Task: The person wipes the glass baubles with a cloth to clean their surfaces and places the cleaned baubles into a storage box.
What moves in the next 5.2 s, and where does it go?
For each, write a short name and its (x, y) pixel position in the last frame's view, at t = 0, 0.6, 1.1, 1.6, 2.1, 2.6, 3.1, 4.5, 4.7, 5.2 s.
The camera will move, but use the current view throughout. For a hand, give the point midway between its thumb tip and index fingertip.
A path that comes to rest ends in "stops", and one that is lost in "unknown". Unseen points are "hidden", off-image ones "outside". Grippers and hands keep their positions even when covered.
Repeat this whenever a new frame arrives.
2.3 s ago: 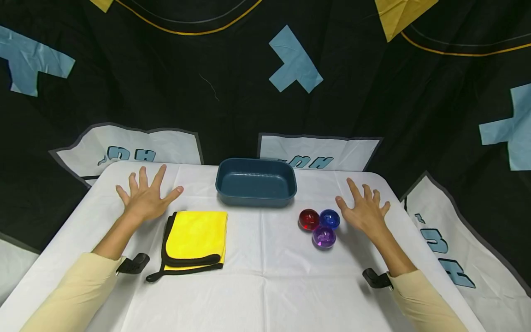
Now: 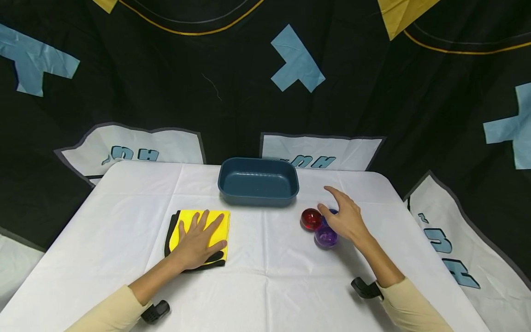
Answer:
yellow cloth with black trim: (199, 238) (199, 235) (198, 234) (202, 226) (204, 225) (209, 223) (211, 221) (243, 191) (248, 191) (256, 194)
blue glass bauble: (331, 216) (331, 216) (331, 216) (331, 216) (331, 216) (332, 218) (332, 219) (301, 192) (290, 191) (273, 187)
left hand: (225, 229) (220, 224) (216, 219) (214, 207) (216, 205) (218, 203) (218, 200) (241, 170) (246, 170) (252, 173)
right hand: (324, 196) (327, 197) (329, 198) (330, 205) (329, 209) (329, 214) (330, 212) (302, 187) (289, 186) (269, 188)

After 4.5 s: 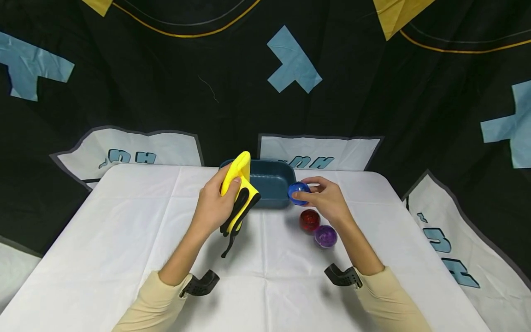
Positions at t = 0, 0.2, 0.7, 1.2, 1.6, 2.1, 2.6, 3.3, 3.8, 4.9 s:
yellow cloth with black trim: (240, 193) (245, 193) (253, 196) (252, 200) (251, 202) (252, 203) (251, 204) (248, 204) (249, 204) (253, 208)
blue glass bauble: (299, 194) (287, 193) (270, 189) (265, 193) (263, 196) (262, 196) (259, 197) (256, 196) (258, 197) (266, 195)
left hand: (238, 172) (243, 172) (249, 175) (249, 178) (247, 180) (248, 181) (245, 182) (242, 180) (245, 181) (255, 180)
right hand: (299, 188) (287, 188) (266, 189) (262, 192) (264, 195) (264, 194) (262, 193) (259, 195) (262, 193) (266, 196)

